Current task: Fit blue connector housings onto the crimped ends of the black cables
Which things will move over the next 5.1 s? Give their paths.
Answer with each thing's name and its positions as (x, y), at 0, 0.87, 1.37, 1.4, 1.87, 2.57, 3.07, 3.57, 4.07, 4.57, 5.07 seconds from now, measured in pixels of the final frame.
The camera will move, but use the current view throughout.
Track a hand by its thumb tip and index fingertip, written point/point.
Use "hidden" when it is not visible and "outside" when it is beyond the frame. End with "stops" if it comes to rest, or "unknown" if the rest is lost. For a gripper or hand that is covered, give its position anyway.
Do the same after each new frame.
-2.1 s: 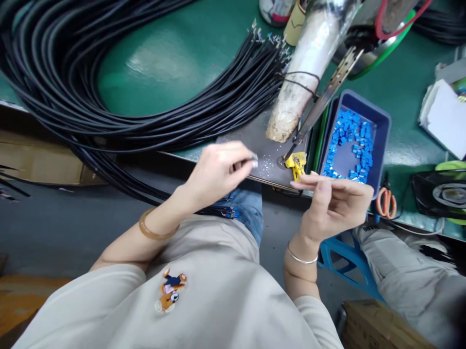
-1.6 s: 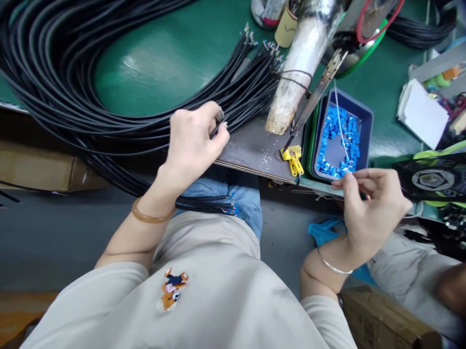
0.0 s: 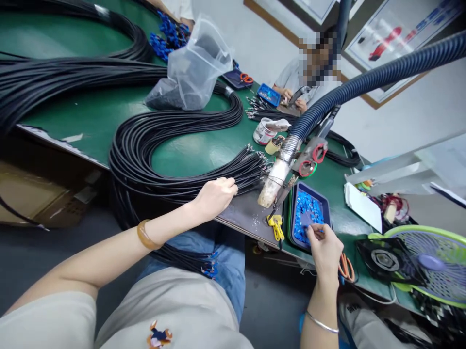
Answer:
black cable with stripped end: hidden hidden hidden hidden hidden hidden hidden hidden (230, 184) (236, 210) (249, 237)
thin silver solder wire: (307, 213) (307, 212) (308, 211) (308, 212) (305, 213) (302, 216) (303, 214) (305, 211) (307, 209) (304, 206) (294, 207)

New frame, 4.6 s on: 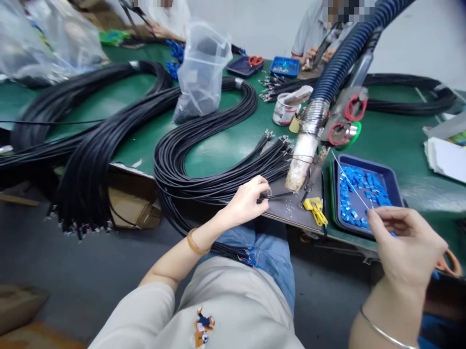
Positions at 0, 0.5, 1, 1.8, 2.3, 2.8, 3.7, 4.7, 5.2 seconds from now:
black cable with stripped end: (265, 198) (283, 223) (286, 214) (281, 216) (283, 219) (285, 220) (283, 219) (283, 222) (282, 218)
blue connector housing: hidden hidden (312, 212) (310, 212) (297, 212) (297, 212) (308, 215) (308, 219) (308, 215)
thin silver solder wire: (350, 182) (333, 184) (323, 193) (319, 194) (312, 196) (313, 197) (313, 207) (314, 210) (316, 205)
left hand: (264, 202)/(269, 201) (302, 233)/(293, 241) (300, 218)/(296, 222) (299, 216)/(288, 227) (302, 226)/(286, 231) (304, 227)/(289, 233) (297, 221)/(292, 222) (297, 227)/(294, 226) (296, 218)/(289, 223)
right hand: (369, 214)/(374, 215) (353, 212)/(358, 216) (317, 218)/(315, 221) (314, 220)/(312, 217) (299, 220)/(298, 218) (300, 221)/(300, 221) (312, 225)/(313, 225) (315, 225)/(318, 226) (306, 226)/(307, 222)

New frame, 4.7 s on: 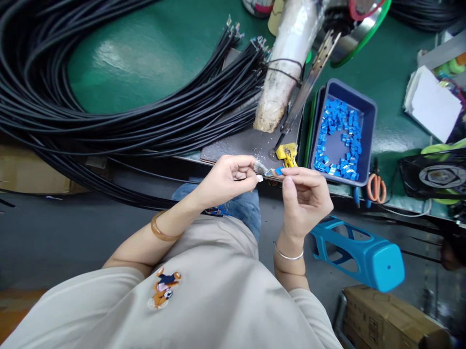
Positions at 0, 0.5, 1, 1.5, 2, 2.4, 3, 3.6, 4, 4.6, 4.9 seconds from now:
black cable with stripped end: (248, 177) (247, 172) (248, 178) (250, 178) (248, 175) (250, 176) (248, 174) (248, 174) (247, 176) (252, 196) (233, 169)
blue connector housing: (278, 172) (279, 166) (274, 163) (283, 172) (280, 173) (271, 173) (277, 170) (267, 173) (276, 172) (300, 173) (285, 173)
thin silver solder wire: (287, 160) (291, 153) (295, 150) (293, 156) (292, 158) (290, 156) (288, 160) (290, 162) (290, 162) (303, 157) (291, 159)
left hand: (264, 181)/(261, 180) (264, 171)/(255, 178) (263, 181)/(260, 183) (265, 180)/(262, 182) (265, 178)/(258, 177) (264, 180)/(256, 180) (267, 177)/(255, 174) (267, 179)/(258, 181) (260, 177)/(256, 172) (268, 216)/(259, 216) (252, 166)/(246, 169)
right hand: (286, 179)/(289, 180) (274, 179)/(276, 176) (269, 179)/(269, 178) (282, 181)/(284, 179) (282, 184)/(284, 183) (276, 184)/(277, 183) (279, 182)/(280, 184) (268, 187)/(269, 186) (275, 181)/(277, 179) (299, 177)/(303, 179) (287, 179)/(292, 180)

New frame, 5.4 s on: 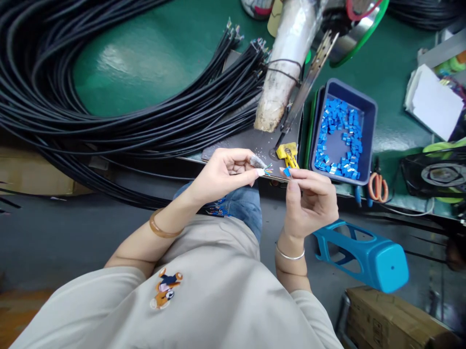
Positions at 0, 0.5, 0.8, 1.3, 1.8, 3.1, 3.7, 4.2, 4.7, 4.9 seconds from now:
black cable with stripped end: (249, 172) (250, 173) (250, 171) (250, 169) (250, 173) (251, 178) (249, 173) (251, 165) (253, 160) (255, 156)
blue connector housing: (286, 173) (282, 170) (279, 174) (282, 167) (271, 172) (283, 169) (282, 169) (274, 166) (274, 161) (277, 157)
thin silver solder wire: (291, 160) (290, 159) (290, 160) (292, 158) (292, 163) (289, 147) (292, 156) (286, 164) (279, 169) (278, 166)
left hand: (266, 173)/(260, 175) (265, 175)/(261, 178) (268, 174)/(259, 181) (272, 176)/(261, 175) (266, 180)/(260, 182) (270, 181)/(260, 185) (268, 178)/(261, 178) (269, 168)/(259, 176) (270, 163)/(263, 169) (270, 159)/(265, 166)
right hand: (288, 182)/(294, 182) (285, 180)/(291, 179) (284, 184)/(290, 185) (283, 183)/(288, 182) (270, 184)/(271, 184) (293, 174)/(293, 179) (288, 180)/(291, 180) (277, 182)/(278, 183) (273, 177)/(274, 179) (276, 174)/(276, 176)

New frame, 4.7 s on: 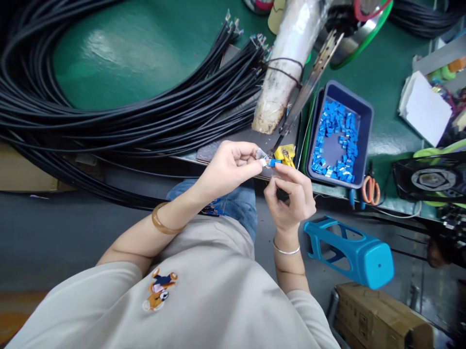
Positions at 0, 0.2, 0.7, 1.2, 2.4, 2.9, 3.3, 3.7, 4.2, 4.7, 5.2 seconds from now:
blue connector housing: (272, 163) (275, 159) (277, 153) (273, 156) (275, 155) (272, 158) (276, 155) (272, 156) (271, 162) (269, 170) (268, 167)
thin silver solder wire: (277, 172) (276, 169) (275, 163) (275, 165) (273, 160) (276, 163) (274, 159) (274, 163) (275, 161) (273, 172) (272, 165)
left hand: (268, 166)/(260, 172) (267, 161)/(262, 168) (268, 156)/(262, 162) (265, 158)/(261, 166) (266, 161)/(265, 163) (263, 163)/(261, 167) (266, 161)/(263, 165) (264, 162)/(264, 164) (266, 167)/(259, 171) (266, 174)/(256, 175) (264, 170)/(257, 175)
right hand: (270, 180)/(271, 182) (273, 176)/(273, 179) (273, 172)/(274, 173) (273, 174)/(274, 178) (276, 169)/(274, 169) (274, 170)/(276, 172) (274, 168)/(275, 167) (274, 169)/(274, 172) (275, 168)/(273, 167) (272, 178)/(273, 178) (272, 174)/(272, 172)

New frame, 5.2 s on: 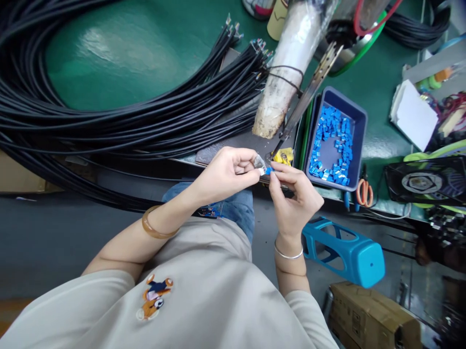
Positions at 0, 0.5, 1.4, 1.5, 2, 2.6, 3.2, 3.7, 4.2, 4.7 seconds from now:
black cable with stripped end: (250, 171) (251, 165) (256, 160) (254, 162) (254, 163) (253, 164) (249, 175) (248, 179) (248, 176) (247, 182)
blue connector housing: (268, 171) (272, 165) (276, 161) (273, 163) (274, 161) (273, 161) (276, 180) (277, 180) (270, 177) (273, 176)
thin silver solder wire: (272, 169) (273, 167) (274, 165) (274, 169) (275, 166) (274, 167) (295, 158) (306, 153) (304, 152) (297, 162)
left hand: (264, 174)/(257, 178) (264, 169)/(259, 175) (266, 166)/(264, 169) (263, 168)/(261, 171) (265, 168)/(266, 168) (265, 169)/(265, 169) (262, 182)/(262, 186) (267, 184)/(255, 191) (262, 182)/(254, 191) (261, 184)/(256, 191)
right hand: (272, 177)/(271, 176) (275, 173)/(273, 176) (274, 172)/(275, 173) (272, 174)/(274, 177) (275, 170)/(275, 172) (274, 172)/(276, 176) (287, 169)/(291, 173) (287, 177)/(289, 176) (273, 189)/(270, 173) (270, 185)/(266, 183)

